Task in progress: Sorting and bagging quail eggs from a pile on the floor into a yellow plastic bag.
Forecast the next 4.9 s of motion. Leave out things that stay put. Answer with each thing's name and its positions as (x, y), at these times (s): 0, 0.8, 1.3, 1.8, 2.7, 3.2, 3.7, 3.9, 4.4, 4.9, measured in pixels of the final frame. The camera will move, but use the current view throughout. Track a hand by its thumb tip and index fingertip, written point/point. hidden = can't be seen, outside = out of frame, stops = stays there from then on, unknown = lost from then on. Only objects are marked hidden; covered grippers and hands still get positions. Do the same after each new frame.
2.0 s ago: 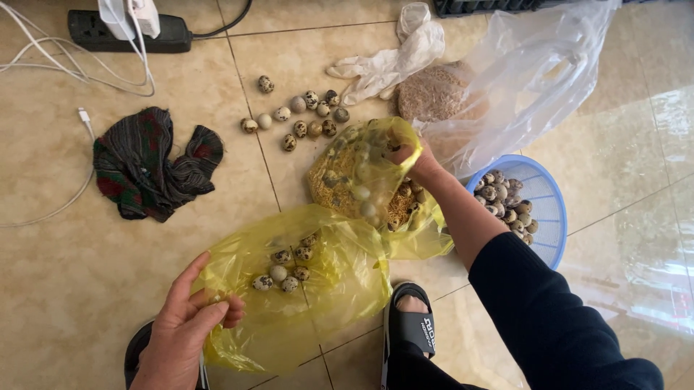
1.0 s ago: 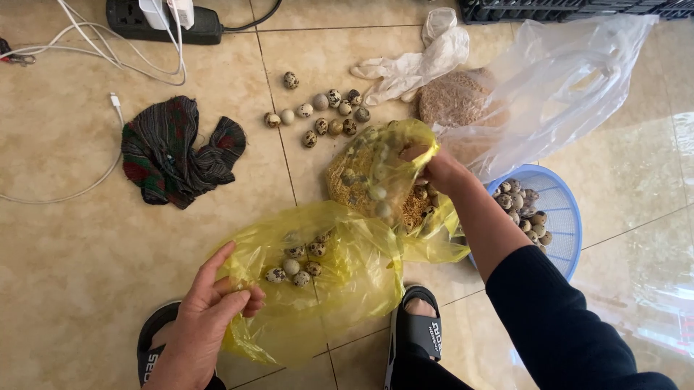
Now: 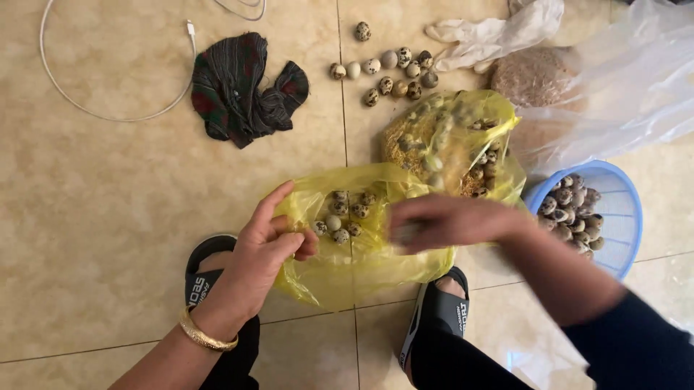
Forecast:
handful of speckled quail eggs: hidden hidden hidden hidden hidden (500, 195) (327, 225) hidden hidden hidden
left hand: (300, 235)/(293, 183) (289, 236)/(276, 186) (288, 236)/(277, 187) (288, 234)/(278, 186) (288, 235)/(279, 188) (293, 235)/(282, 186) (289, 237)/(282, 183) (283, 236)/(276, 182) (282, 238)/(268, 188) (288, 237)/(277, 188)
right hand: (400, 240)/(391, 238) (349, 251)/(346, 246) (495, 151)/(485, 148) (482, 134)/(477, 128) (493, 148)/(486, 144) (503, 187)/(496, 189) (346, 235)/(326, 239) (316, 215)/(308, 224) (338, 238)/(334, 242) (489, 195)/(484, 187)

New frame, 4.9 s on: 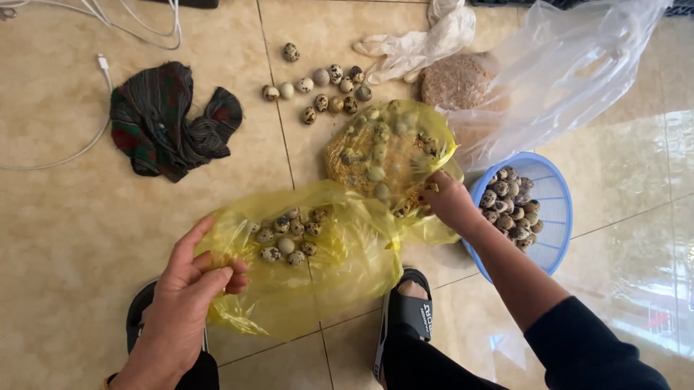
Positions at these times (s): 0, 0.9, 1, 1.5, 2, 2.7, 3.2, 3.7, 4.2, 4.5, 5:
yellow plastic bag with a few quail eggs: (304, 258) (286, 258) (285, 257) (293, 259) (295, 262) (294, 263) (297, 263) (296, 264) (296, 263) (295, 260) (291, 267)
handful of speckled quail eggs: hidden hidden hidden hidden hidden hidden (433, 180) (418, 200) (429, 202) (448, 200) (264, 270)
left hand: (225, 266)/(210, 218) (215, 267)/(199, 221) (213, 267)/(196, 221) (217, 265)/(199, 223) (218, 270)/(203, 223) (219, 270)/(205, 224) (220, 269)/(206, 224) (224, 271)/(210, 226) (224, 270)/(209, 225) (224, 270)/(209, 223) (221, 280)/(209, 221)
right hand: (428, 195)/(423, 187) (426, 182)/(429, 166) (427, 182)/(427, 173) (436, 186)/(427, 172) (433, 191)/(432, 182) (429, 194)/(433, 190) (430, 201)/(432, 199) (407, 212)/(418, 205) (427, 213)/(427, 207) (449, 207)/(445, 200) (281, 284)/(277, 279)

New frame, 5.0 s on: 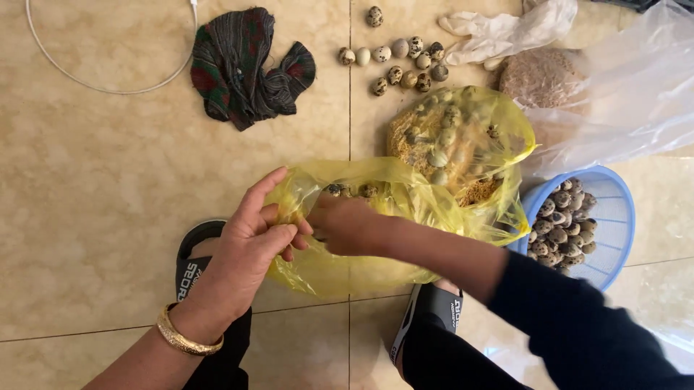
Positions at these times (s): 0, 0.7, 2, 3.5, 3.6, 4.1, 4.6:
left hand: (292, 228)/(286, 170) (278, 225)/(268, 171) (285, 224)/(277, 176) (280, 221)/(271, 163) (278, 221)/(270, 163) (273, 222)/(262, 167) (277, 220)/(266, 170)
right hand: (333, 246)/(330, 240) (359, 280)/(350, 263) (474, 180)/(476, 171) (310, 247)/(314, 242) (287, 246)/(289, 238) (293, 265)/(271, 234) (490, 184)/(485, 191)

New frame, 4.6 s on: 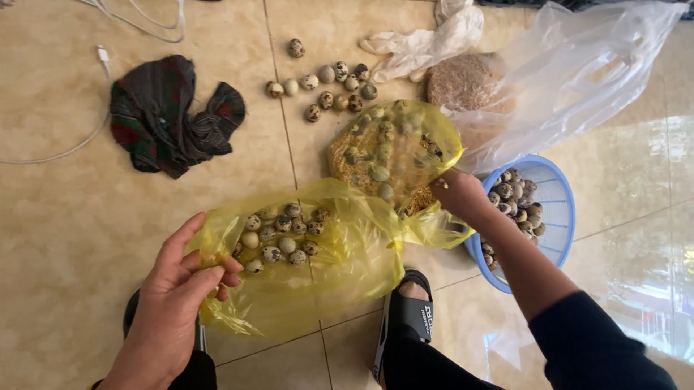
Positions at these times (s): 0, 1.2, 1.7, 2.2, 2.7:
handful of speckled quail eggs: hidden hidden hidden (442, 197) (341, 252)
right hand: (432, 188)/(430, 194) (439, 169)/(431, 157) (437, 175)/(429, 160) (431, 190)/(427, 191) (340, 258)/(326, 256)

